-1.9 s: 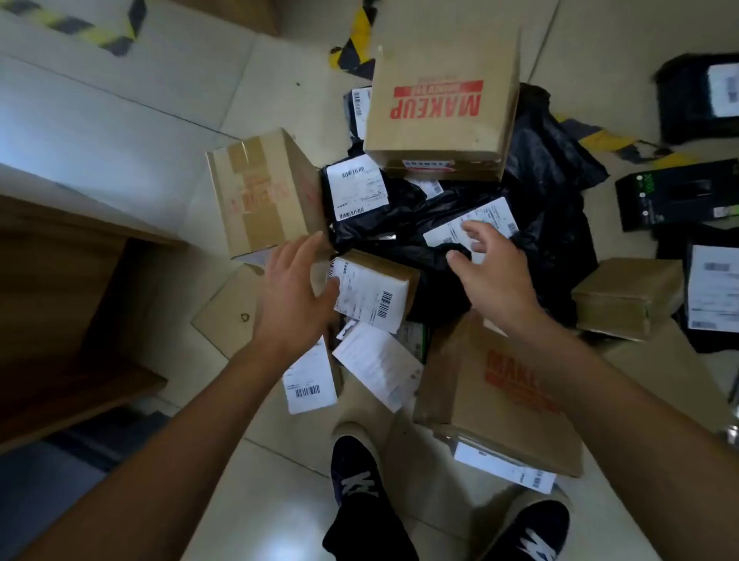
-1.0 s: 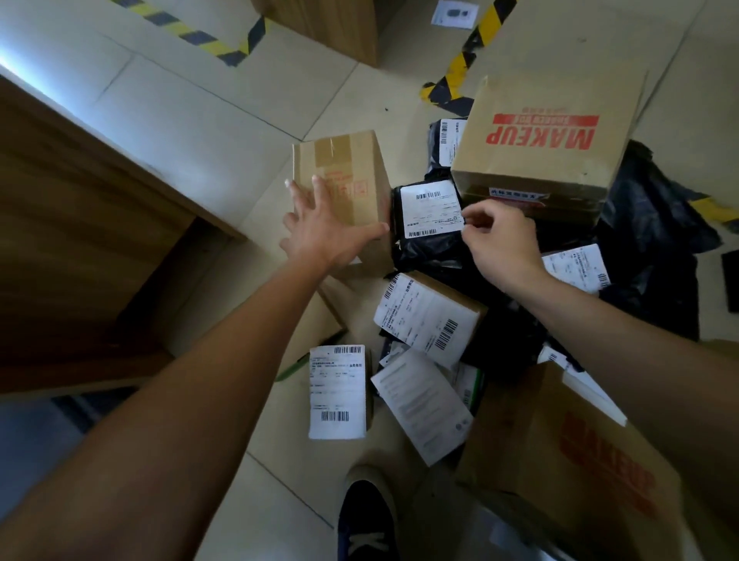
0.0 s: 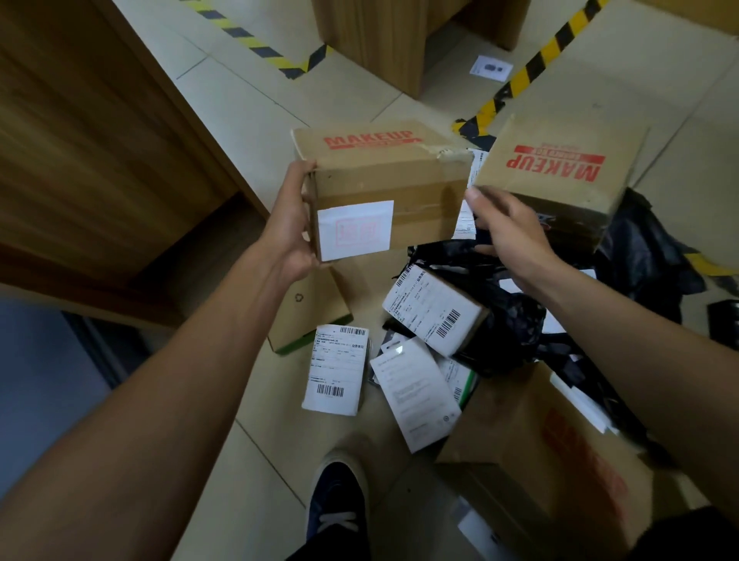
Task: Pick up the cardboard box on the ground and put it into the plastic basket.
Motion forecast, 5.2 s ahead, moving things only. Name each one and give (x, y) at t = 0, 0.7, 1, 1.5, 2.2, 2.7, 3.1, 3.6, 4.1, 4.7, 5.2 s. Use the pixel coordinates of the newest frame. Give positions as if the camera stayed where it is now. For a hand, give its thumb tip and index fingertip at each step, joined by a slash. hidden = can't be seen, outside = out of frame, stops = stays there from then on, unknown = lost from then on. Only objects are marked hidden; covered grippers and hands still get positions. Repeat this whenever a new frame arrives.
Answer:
brown MAKEUP cardboard box with shipping label: (383, 191) (424, 186) (420, 190) (413, 198) (403, 201) (389, 188) (379, 177) (422, 193) (458, 214) (454, 222) (439, 225)
taped MAKEUP cardboard box with torn sticker: (559, 179) (559, 179) (559, 179) (559, 179) (559, 179) (559, 179) (559, 179) (559, 179) (559, 179) (552, 178) (585, 168)
left hand: (322, 167)/(343, 194) (360, 240)/(373, 204) (318, 191)/(355, 215) (346, 245)/(357, 213) (316, 187)/(338, 194) (328, 173)/(296, 191) (371, 188)/(305, 191) (385, 197)/(368, 186) (413, 196)/(414, 195) (408, 204)/(412, 212) (389, 200)/(403, 204)
right hand: (469, 185)/(477, 185) (499, 229)/(499, 206) (501, 241)/(501, 206) (495, 190)/(481, 188) (474, 218)/(463, 208) (448, 223)/(449, 204) (426, 225)/(445, 207) (606, 207)/(618, 219) (626, 191)/(645, 213) (611, 193)/(603, 214) (634, 211)/(689, 191)

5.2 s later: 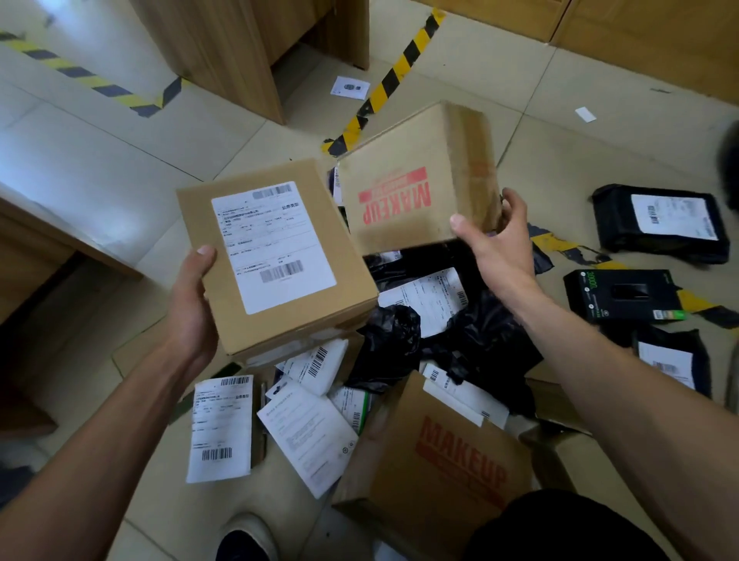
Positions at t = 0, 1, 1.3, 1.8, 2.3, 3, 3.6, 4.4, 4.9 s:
brown MAKEUP cardboard box with shipping label: (278, 260) (235, 289) (239, 297) (244, 313) outside hidden hidden hidden hidden
taped MAKEUP cardboard box with torn sticker: (418, 179) (410, 289) (406, 294) (397, 286) outside hidden hidden hidden hidden
left hand: (209, 247)/(239, 245) (162, 277)/(213, 270) (168, 280)/(217, 275) (172, 297)/(220, 291) unknown
right hand: (454, 216)/(500, 189) (517, 287)/(517, 267) (490, 271)/(467, 281) (476, 283)/(452, 282) outside/(621, 17) unknown

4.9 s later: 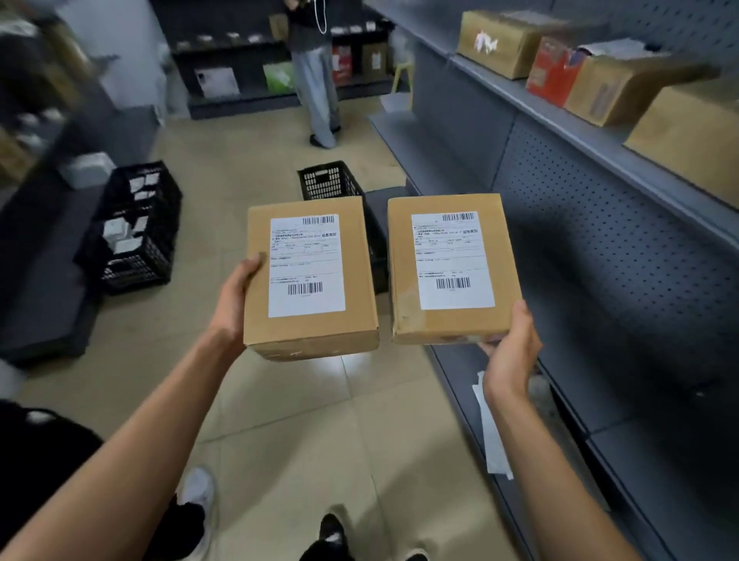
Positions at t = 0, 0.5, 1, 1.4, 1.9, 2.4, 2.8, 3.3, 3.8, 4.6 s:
brown MAKEUP cardboard box with shipping label: (311, 276) (241, 211) (240, 151) (226, 132) (172, 110) (184, 85) (197, 71) (229, 64) (283, 70) (319, 100)
taped MAKEUP cardboard box with torn sticker: (453, 267) (348, 180) (322, 134) (294, 106) (241, 91) (244, 71) (250, 58) (278, 61) (319, 77) (332, 117)
left hand: (262, 259)/(292, 262) (199, 196)/(224, 203) (203, 138)/(220, 147) (193, 118)/(205, 126) (141, 98)/(153, 106) (159, 69)/(167, 81) (176, 61)/(186, 67) (213, 50)/(221, 63) (274, 55)/(280, 65) (316, 88)/(320, 99)
right hand: (517, 304)/(498, 296) (391, 193)/(383, 197) (357, 145)/(348, 146) (325, 110)/(319, 117) (267, 91)/(265, 98) (265, 74)/(261, 78) (269, 60)/(264, 65) (288, 63)/(287, 66) (321, 78)/(323, 86) (324, 113)/(328, 121)

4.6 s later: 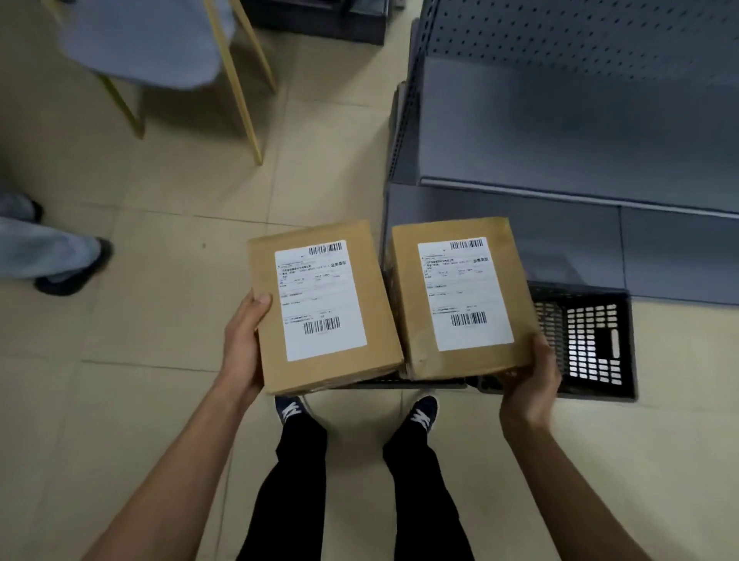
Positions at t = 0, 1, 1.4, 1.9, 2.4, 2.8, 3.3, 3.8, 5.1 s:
brown MAKEUP cardboard box with shipping label: (324, 305) (341, 307) (338, 316) (343, 319) (342, 318) (342, 320) (342, 315) (336, 313) hidden
taped MAKEUP cardboard box with torn sticker: (464, 297) (415, 302) (408, 316) (407, 318) (411, 323) (403, 327) (400, 323) (385, 319) (341, 313)
left hand: (275, 297)/(285, 293) (315, 298)/(320, 299) (324, 312)/(320, 307) (328, 315)/(322, 309) (329, 316)/(321, 313) (330, 317)/(322, 313) (337, 325)/(331, 310) (339, 325)/(339, 326) (317, 352)/(324, 328)
right hand: (538, 337)/(526, 329) (446, 320)/(441, 311) (425, 331)/(431, 329) (424, 333)/(422, 330) (425, 339)/(423, 336) (419, 343)/(419, 337) (414, 341)/(411, 341) (399, 338)/(397, 335) (348, 334)/(368, 312)

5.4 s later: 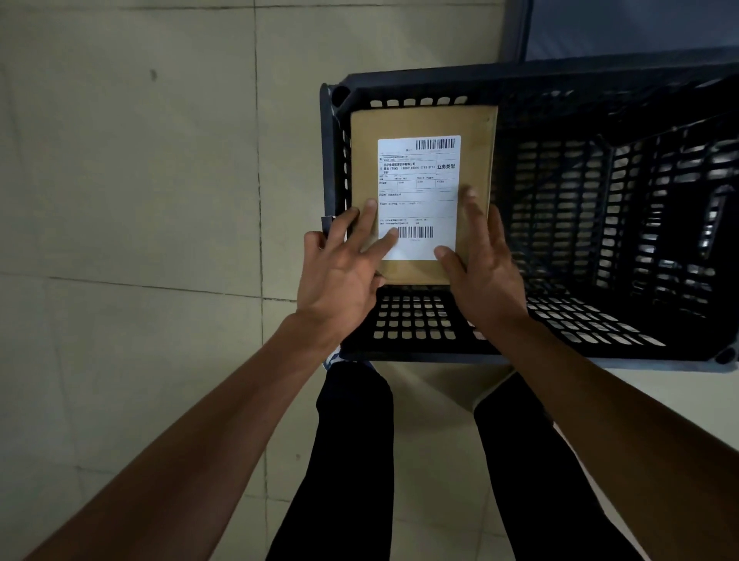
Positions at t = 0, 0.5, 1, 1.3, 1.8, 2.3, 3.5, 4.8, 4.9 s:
left hand: (370, 283)/(384, 235) (415, 279)/(401, 229) unknown
right hand: (442, 246)/(473, 188) (514, 258)/(545, 209) unknown

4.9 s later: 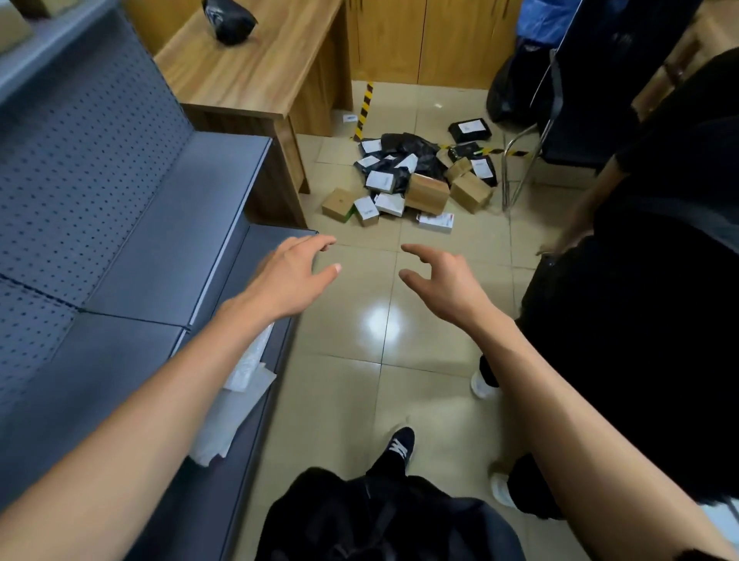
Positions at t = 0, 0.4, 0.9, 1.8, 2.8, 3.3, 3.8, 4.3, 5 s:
MAKEUP cardboard box with label folded over edge: (426, 193) (426, 193) (426, 193) (426, 193) (426, 193) (426, 193) (426, 193) (427, 193) (434, 181)
left hand: (336, 262)/(333, 236) (342, 188)/(338, 168) (365, 108)/(366, 98) (427, 59)/(426, 58) (447, 57)/(445, 61) (459, 89)/(456, 91) (434, 149)/(431, 148) (424, 174)/(413, 176) (418, 164)/(417, 166)
right hand: (404, 270)/(405, 245) (409, 205)/(409, 192) (413, 128)/(417, 122) (463, 73)/(464, 74) (476, 65)/(476, 70) (486, 99)/(484, 103) (463, 158)/(461, 160) (459, 182)/(461, 183) (461, 168)/(457, 173)

